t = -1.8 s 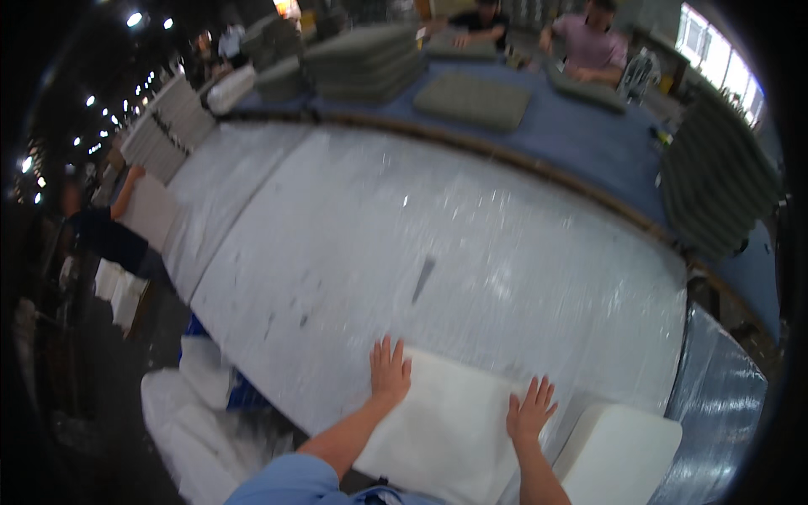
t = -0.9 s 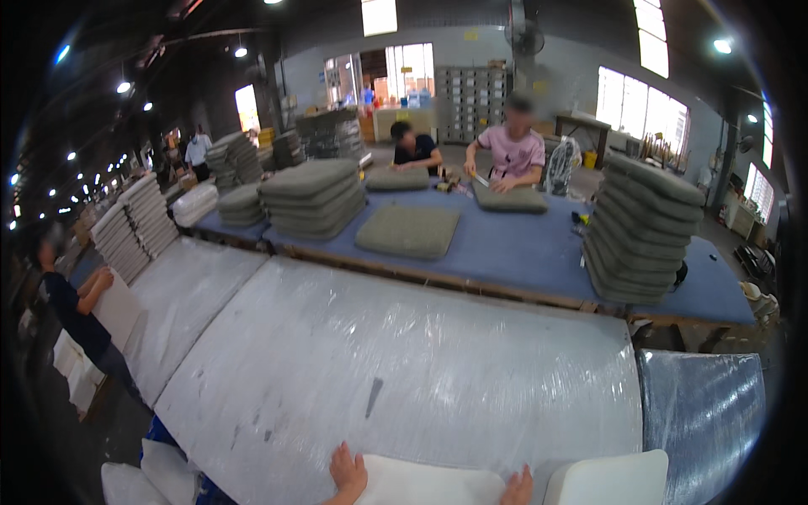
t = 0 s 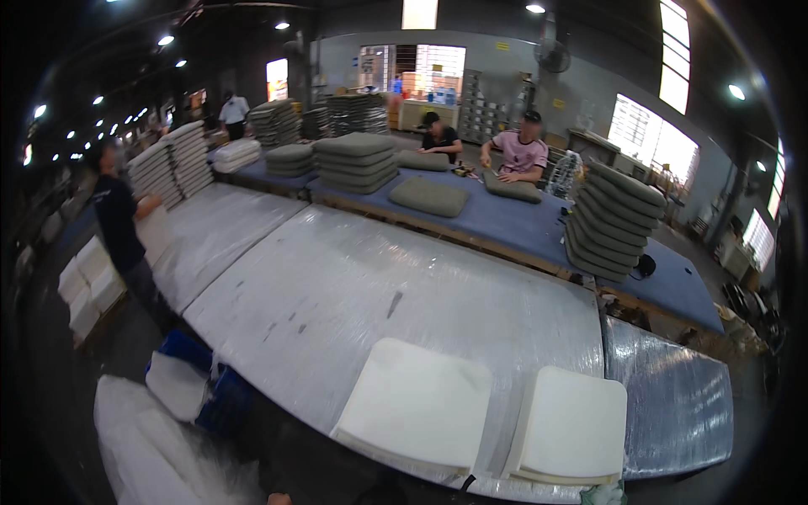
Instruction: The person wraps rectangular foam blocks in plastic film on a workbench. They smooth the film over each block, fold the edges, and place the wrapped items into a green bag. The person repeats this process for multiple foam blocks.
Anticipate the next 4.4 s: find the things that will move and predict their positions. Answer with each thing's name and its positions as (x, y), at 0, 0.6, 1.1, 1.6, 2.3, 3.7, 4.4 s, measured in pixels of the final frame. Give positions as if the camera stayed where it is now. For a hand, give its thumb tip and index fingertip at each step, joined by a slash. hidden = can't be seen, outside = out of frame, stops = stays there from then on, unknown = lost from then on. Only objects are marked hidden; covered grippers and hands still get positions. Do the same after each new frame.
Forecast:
thin white batting sheet: (151, 470) (151, 470) (151, 470) (151, 470) (131, 468) (227, 501) outside
left hand: (288, 488)/(289, 492) outside outside (142, 455)/(145, 459) (132, 445)/(131, 444) (231, 487)/(230, 480) (317, 497)/(316, 488)
right hand: outside (391, 492)/(398, 461) outside/(281, 496) (219, 476)/(223, 470) (202, 449)/(209, 446) (260, 491)/(262, 476) outside/(354, 494)

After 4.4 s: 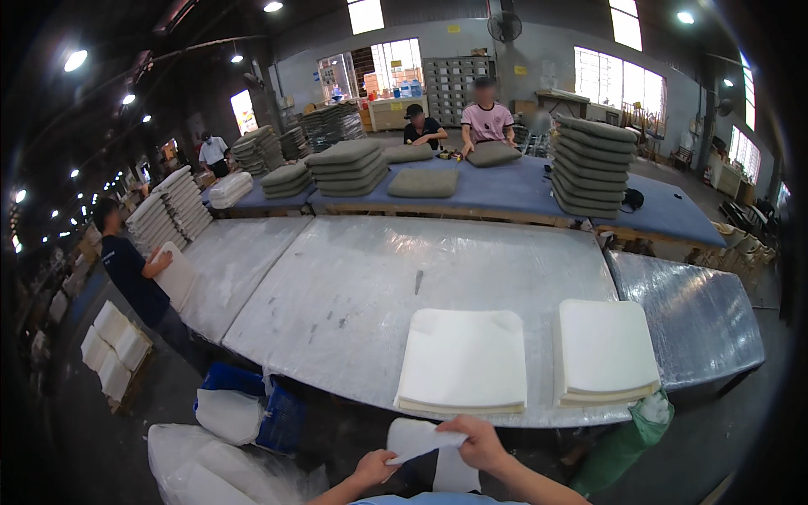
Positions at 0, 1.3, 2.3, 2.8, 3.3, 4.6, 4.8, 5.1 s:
thin white batting sheet: (432, 457) (407, 423) (441, 346) (461, 316) (461, 341) (470, 328) (464, 343) (463, 349)
left hand: (399, 462)/(396, 455) (416, 360)/(415, 356) (341, 270)/(340, 271) (390, 253)/(392, 258) (395, 311)/(387, 314) (398, 329)/(394, 333) (400, 353)/(396, 358) (402, 359)/(398, 366)
right hand: (459, 439)/(441, 429) (478, 389)/(475, 359) (539, 301)/(536, 307) (526, 262)/(529, 268) (533, 306)/(541, 302) (536, 339)/(538, 341) (525, 363)/(530, 366) (523, 368)/(530, 370)

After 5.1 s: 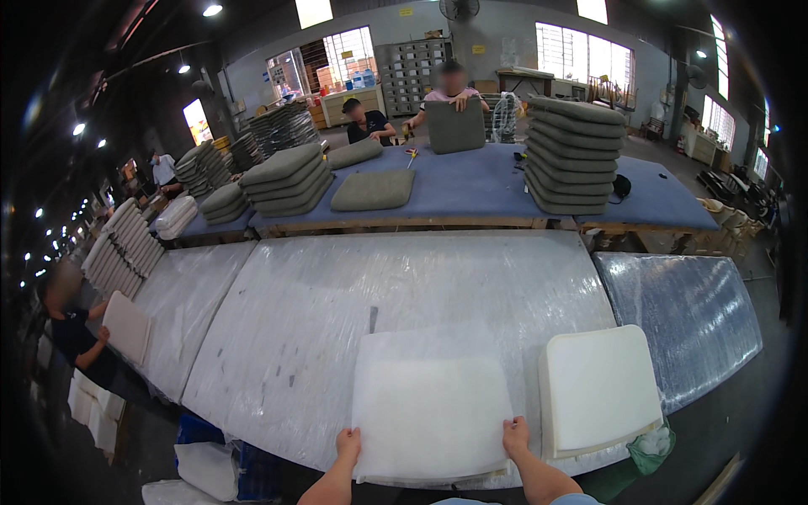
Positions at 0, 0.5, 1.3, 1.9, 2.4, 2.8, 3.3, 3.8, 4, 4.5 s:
left hand: (360, 425)/(358, 431) (362, 451)/(361, 453) (361, 451)/(353, 452) (366, 405)/(359, 413) (355, 411)/(354, 419) (350, 410)/(350, 417) (363, 449)/(363, 450) (351, 437)/(349, 440) (347, 439)/(345, 443) (354, 441)/(355, 442)
right hand: (504, 420)/(513, 419) (503, 430)/(509, 431) (507, 441)/(517, 442) (504, 400)/(514, 406) (507, 406)/(511, 413) (515, 408)/(518, 416) (507, 433)/(515, 436) (514, 429)/(518, 435) stops

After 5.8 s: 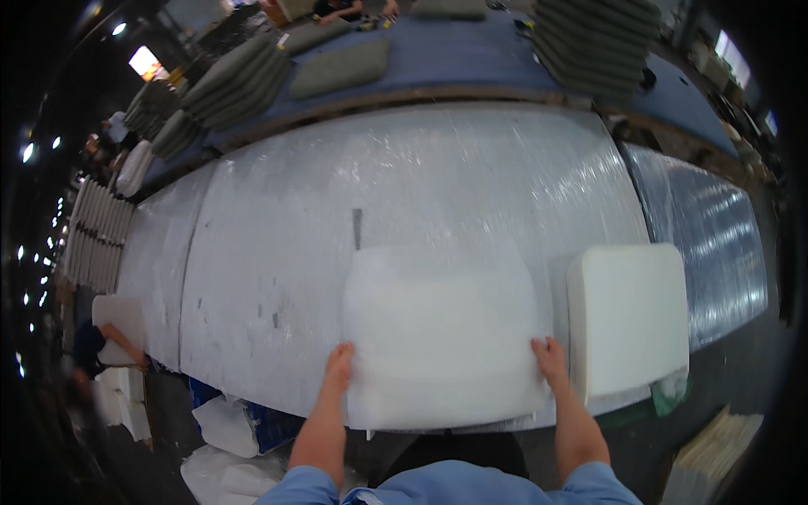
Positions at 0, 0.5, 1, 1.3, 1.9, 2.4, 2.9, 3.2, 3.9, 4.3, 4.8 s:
thin white batting sheet: (442, 335) (442, 339) (446, 318) (447, 327) (449, 327) (445, 329) (445, 330) (446, 329) (450, 335) stops
left hand: (347, 333)/(356, 339) (353, 279)/(361, 288) (343, 276)/(345, 288) (341, 277)/(342, 286) (344, 281)/(347, 285) (351, 306)/(353, 319) (345, 307)/(347, 319) (340, 307)/(350, 321) (359, 332)/(360, 342) (356, 381)/(362, 383) (351, 377)/(353, 384)
right hand: (538, 339)/(538, 345) (519, 262)/(520, 279) (536, 258)/(537, 264) (543, 260)/(544, 266) (542, 263)/(544, 271) (543, 297)/(544, 304) (555, 298)/(555, 303) (552, 295)/(551, 304) (551, 318)/(552, 325) (547, 364)/(553, 368) (555, 370)/(558, 373)

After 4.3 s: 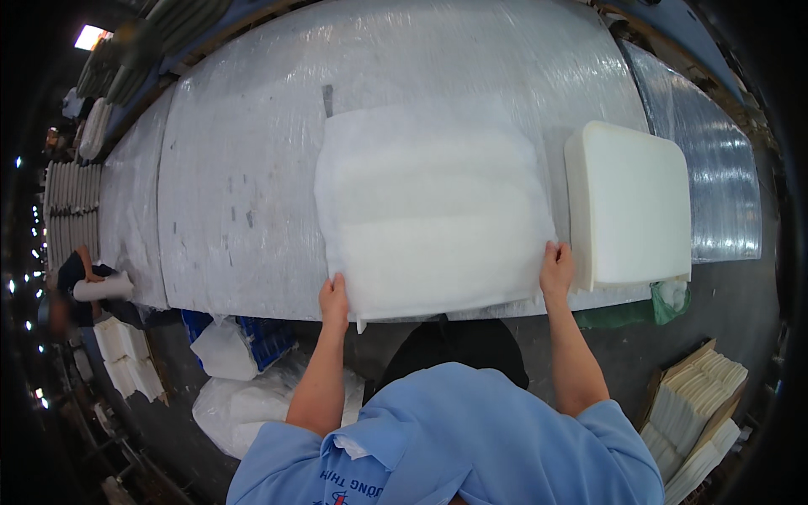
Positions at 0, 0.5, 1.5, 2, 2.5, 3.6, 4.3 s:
left hand: (339, 272)/(347, 275) (334, 270)/(337, 278) (337, 299)/(332, 294) (382, 400)/(387, 387) (382, 403)/(381, 390) (381, 373)/(377, 365) (375, 367)/(368, 354)
right hand: (546, 243)/(552, 248) (554, 251)/(557, 254) (487, 307)/(497, 316) (400, 334)/(402, 329) (381, 358)/(378, 348) (392, 356)/(388, 354) (377, 371)/(359, 361)

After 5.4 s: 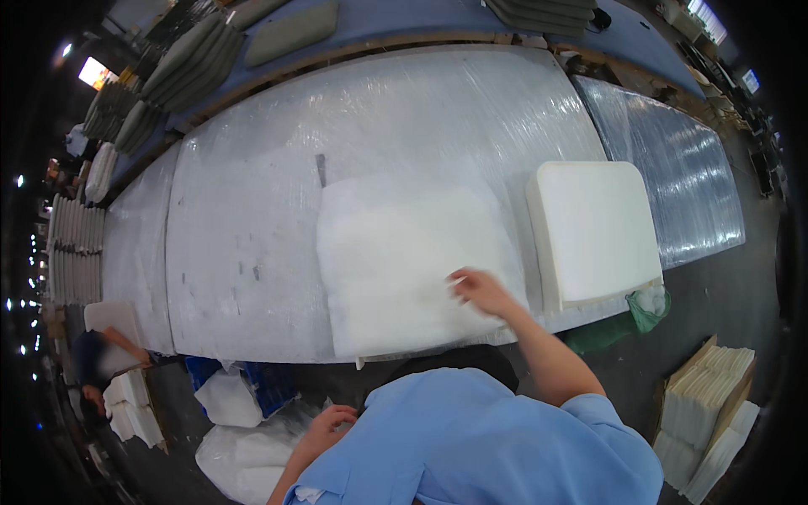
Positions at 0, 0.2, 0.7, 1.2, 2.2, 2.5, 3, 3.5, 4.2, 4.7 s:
left hand: (355, 427)/(355, 420) (328, 370)/(332, 371) (327, 311)/(340, 326) (311, 281)/(330, 294) (316, 236)/(330, 242) (327, 208)/(333, 222) (317, 216)/(321, 224) (328, 190)/(332, 201) (309, 199)/(310, 211) (319, 218)/(327, 232)
right hand: (455, 289)/(449, 283) (532, 253)/(529, 261) (519, 271)/(519, 288) (516, 240)/(516, 249) (503, 202)/(499, 215) (474, 175)/(482, 192) (486, 183)/(486, 188) (460, 163)/(470, 172) (484, 163)/(486, 169) (493, 198)/(493, 210)

